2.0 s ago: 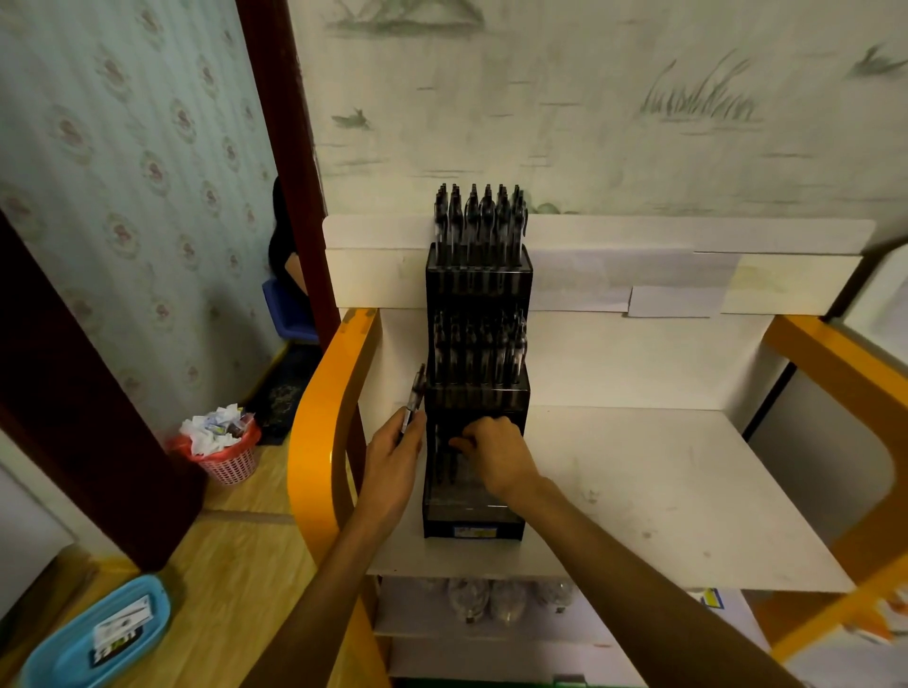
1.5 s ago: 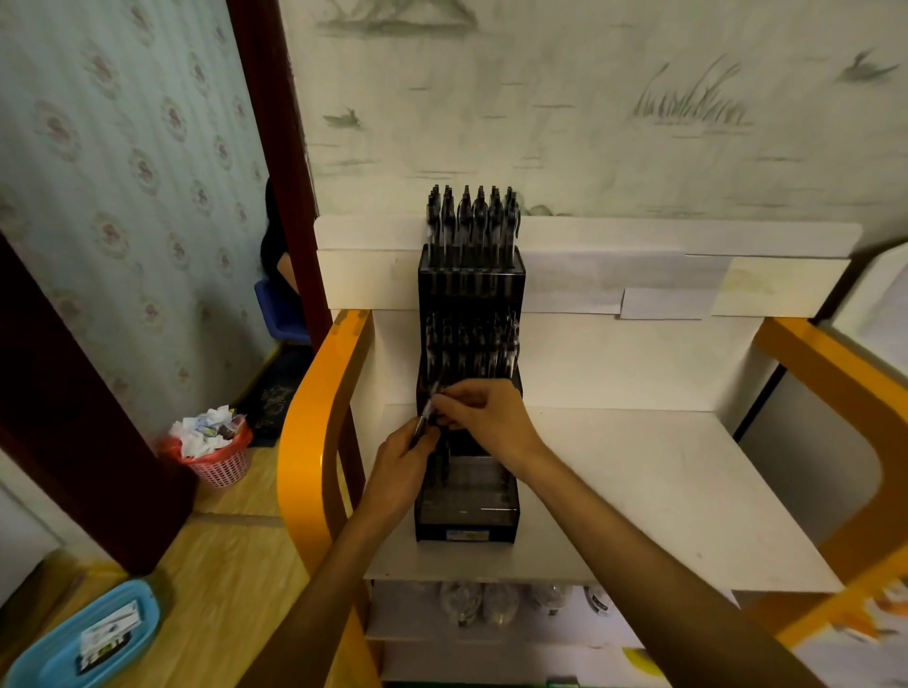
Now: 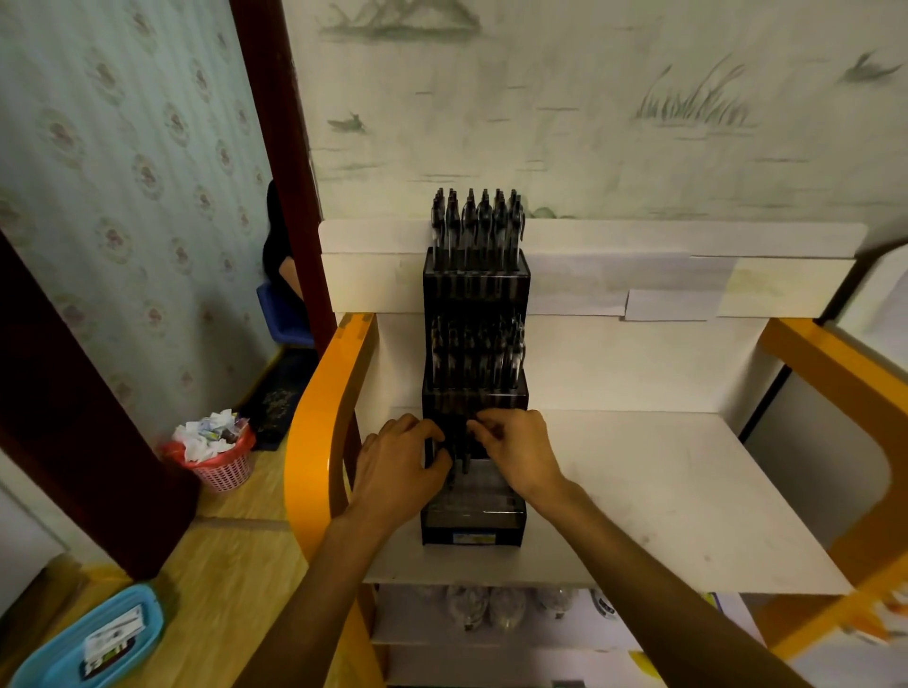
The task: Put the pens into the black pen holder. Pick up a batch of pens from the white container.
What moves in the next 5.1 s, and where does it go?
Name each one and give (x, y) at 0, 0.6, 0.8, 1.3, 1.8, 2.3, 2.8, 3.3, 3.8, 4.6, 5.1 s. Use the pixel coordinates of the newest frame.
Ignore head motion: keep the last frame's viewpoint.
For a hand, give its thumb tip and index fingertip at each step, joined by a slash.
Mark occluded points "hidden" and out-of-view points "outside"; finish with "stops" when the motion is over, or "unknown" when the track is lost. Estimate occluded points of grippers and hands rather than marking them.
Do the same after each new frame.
left hand: (446, 446)/(443, 433) (490, 444)/(489, 428) (543, 443)/(544, 420) (849, 514)/(833, 479) outside outside outside outside outside outside outside
right hand: (471, 422)/(472, 431) (511, 445)/(505, 435) (569, 440)/(565, 420) (890, 521)/(865, 495) outside outside outside outside outside outside outside

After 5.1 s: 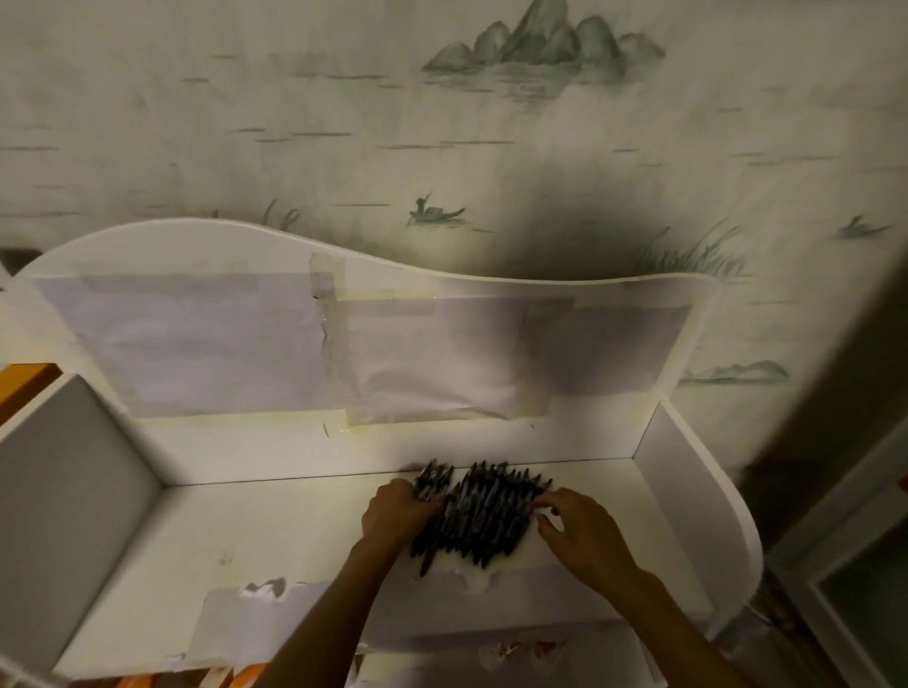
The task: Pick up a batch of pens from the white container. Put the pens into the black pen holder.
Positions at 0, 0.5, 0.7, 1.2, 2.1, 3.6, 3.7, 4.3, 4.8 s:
bunch of black pens: (430, 485) (409, 473) (378, 452) (383, 478) (347, 482) outside outside outside outside
left hand: (445, 501)/(420, 507) (414, 496)/(407, 490) (419, 455)/(402, 457) (401, 466)/(398, 484) (371, 480)/(366, 492) (26, 570)/(7, 615) outside outside outside
right hand: (537, 513)/(529, 500) (533, 497)/(523, 490) (511, 480)/(502, 477) (507, 481)/(497, 477) (491, 490)/(483, 478) (142, 519)/(132, 502) (22, 553)/(16, 531) outside outside

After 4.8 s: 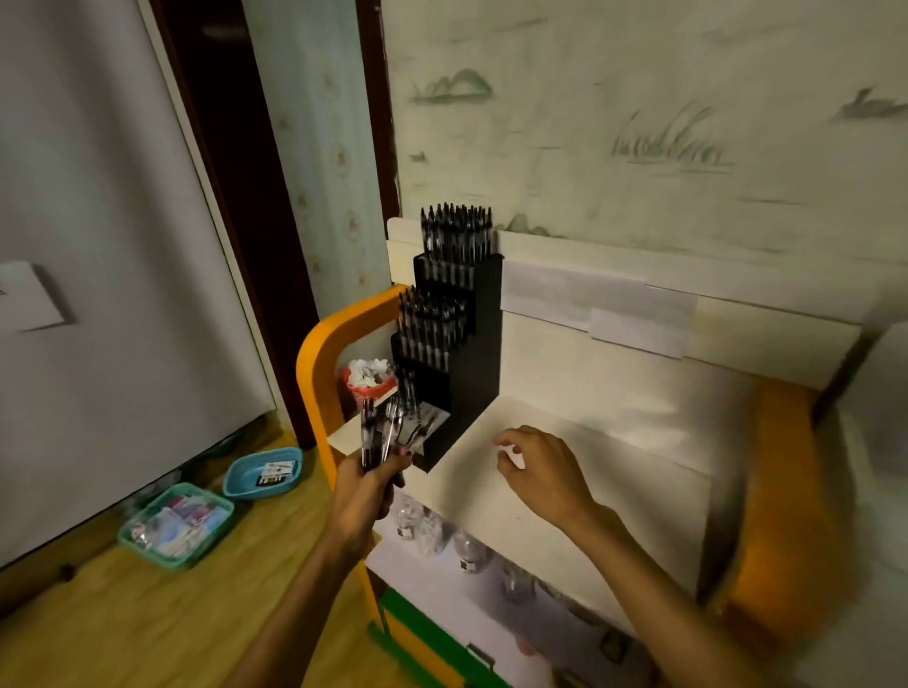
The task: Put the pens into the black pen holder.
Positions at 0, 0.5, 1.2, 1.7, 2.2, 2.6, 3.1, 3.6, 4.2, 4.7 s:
bunch of black pens: (384, 433) (367, 378) (389, 366) (390, 370) (371, 355) (367, 345) (370, 355) (377, 361) (366, 350) (378, 356)
black pen: hidden hidden hidden hidden hidden hidden hidden (402, 368) (423, 383) (422, 401)
left hand: (404, 459)/(401, 466) (374, 395)/(371, 406) (391, 380)/(397, 376) (394, 381)/(402, 379) (372, 362)/(380, 370) (367, 356)/(370, 364) (379, 368)/(379, 370) (377, 362)/(392, 373) (368, 353)/(380, 361) (374, 360)/(389, 369)
right hand: (496, 457)/(493, 441) (465, 406)/(464, 396) (441, 397)/(442, 389) (416, 374)/(413, 376) (424, 365)/(426, 370) (421, 373)/(426, 377) (415, 384)/(408, 387) (411, 359)/(412, 361) (430, 369)/(436, 379) (426, 386)/(431, 404)

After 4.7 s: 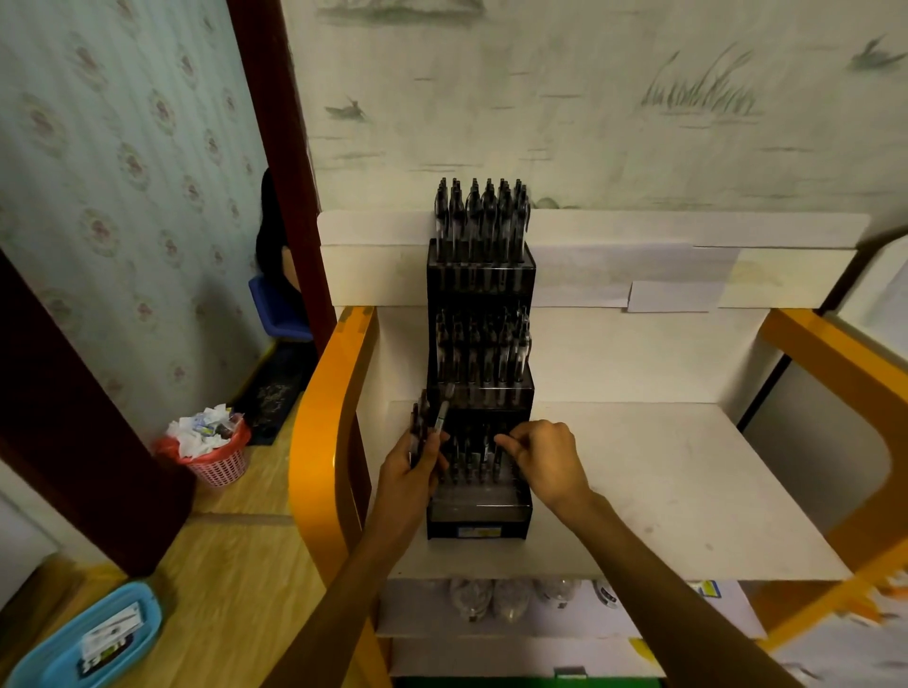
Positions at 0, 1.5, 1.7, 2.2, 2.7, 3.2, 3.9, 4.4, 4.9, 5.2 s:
bunch of black pens: (427, 424) (412, 425) (412, 426) (422, 435) (388, 424) (389, 410) hidden hidden hidden hidden
black pen: hidden hidden hidden (451, 419) (464, 430) (443, 447) hidden hidden hidden hidden
black pen: hidden hidden hidden hidden hidden hidden (437, 421) (467, 425) (457, 441) (460, 448)
left hand: (435, 433)/(448, 436) (422, 429)/(434, 426) (422, 433)/(432, 437) (444, 439)/(449, 428) (394, 437)/(411, 448) (388, 427)/(405, 441) (427, 430)/(441, 436) (439, 436)/(430, 425) (436, 432)/(427, 416) (443, 423)/(432, 409)
right hand: (497, 436)/(511, 455) (518, 417)/(520, 429) (513, 431)/(521, 451) (472, 417)/(469, 414) (481, 401)/(479, 405) (442, 427)/(448, 432) (452, 418)/(448, 416) (476, 403)/(476, 404) (459, 423)/(462, 426) (454, 439)/(467, 457)

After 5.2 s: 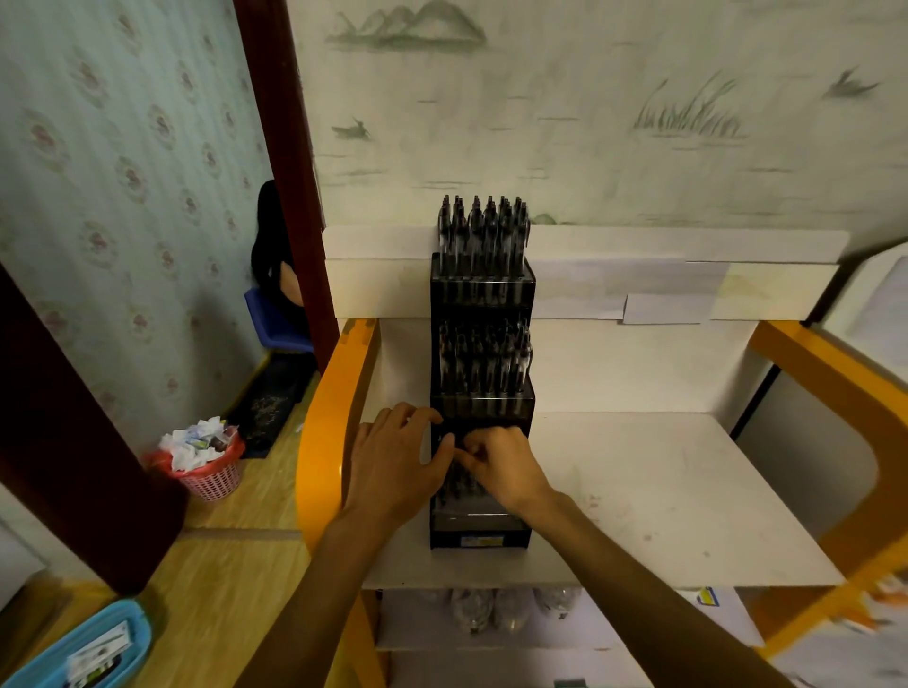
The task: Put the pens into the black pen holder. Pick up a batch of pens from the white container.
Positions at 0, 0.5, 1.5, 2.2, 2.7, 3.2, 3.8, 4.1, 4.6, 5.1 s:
left hand: (448, 432)/(436, 419) (507, 438)/(503, 421) outside outside outside outside outside outside outside outside
right hand: (456, 448)/(470, 466) (519, 463)/(515, 452) outside outside outside outside outside outside outside outside

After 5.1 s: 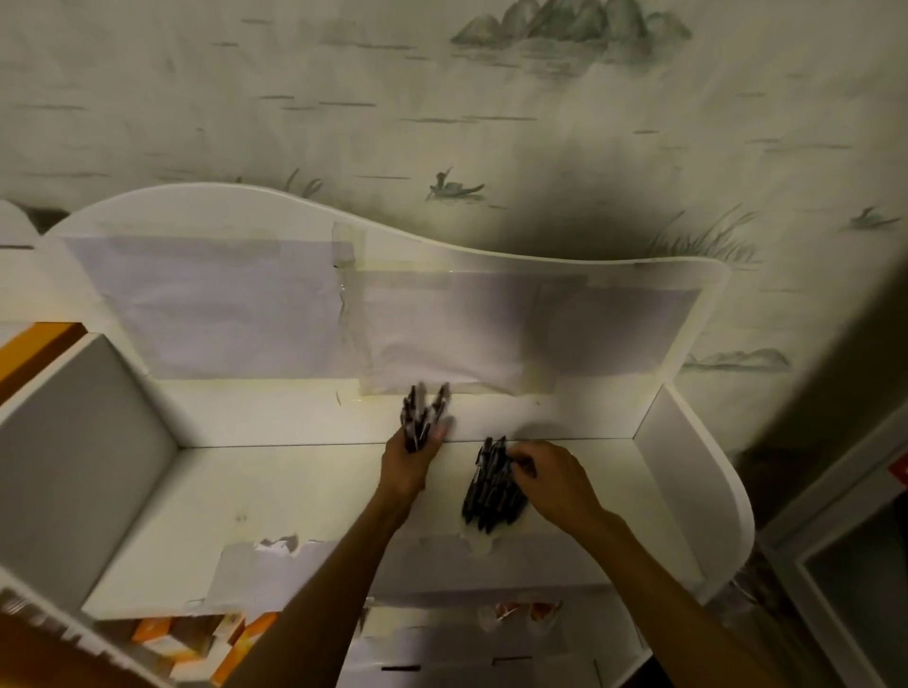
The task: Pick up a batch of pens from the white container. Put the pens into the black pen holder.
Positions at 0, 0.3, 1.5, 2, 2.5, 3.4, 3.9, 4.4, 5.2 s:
bunch of black pens: (421, 418) (412, 434) (468, 455) (419, 438) (400, 459) (294, 434) outside outside outside
left hand: (449, 421)/(438, 424) (454, 431)/(424, 450) (478, 480)/(452, 478) (428, 467)/(426, 458) (425, 474)/(412, 465) (325, 435)/(318, 474) outside outside outside
right hand: (514, 463)/(506, 453) (505, 459)/(498, 454) (527, 464)/(519, 454) (506, 460)/(498, 452) (499, 464)/(495, 459) (388, 437)/(381, 428) (79, 486)/(82, 466) outside outside

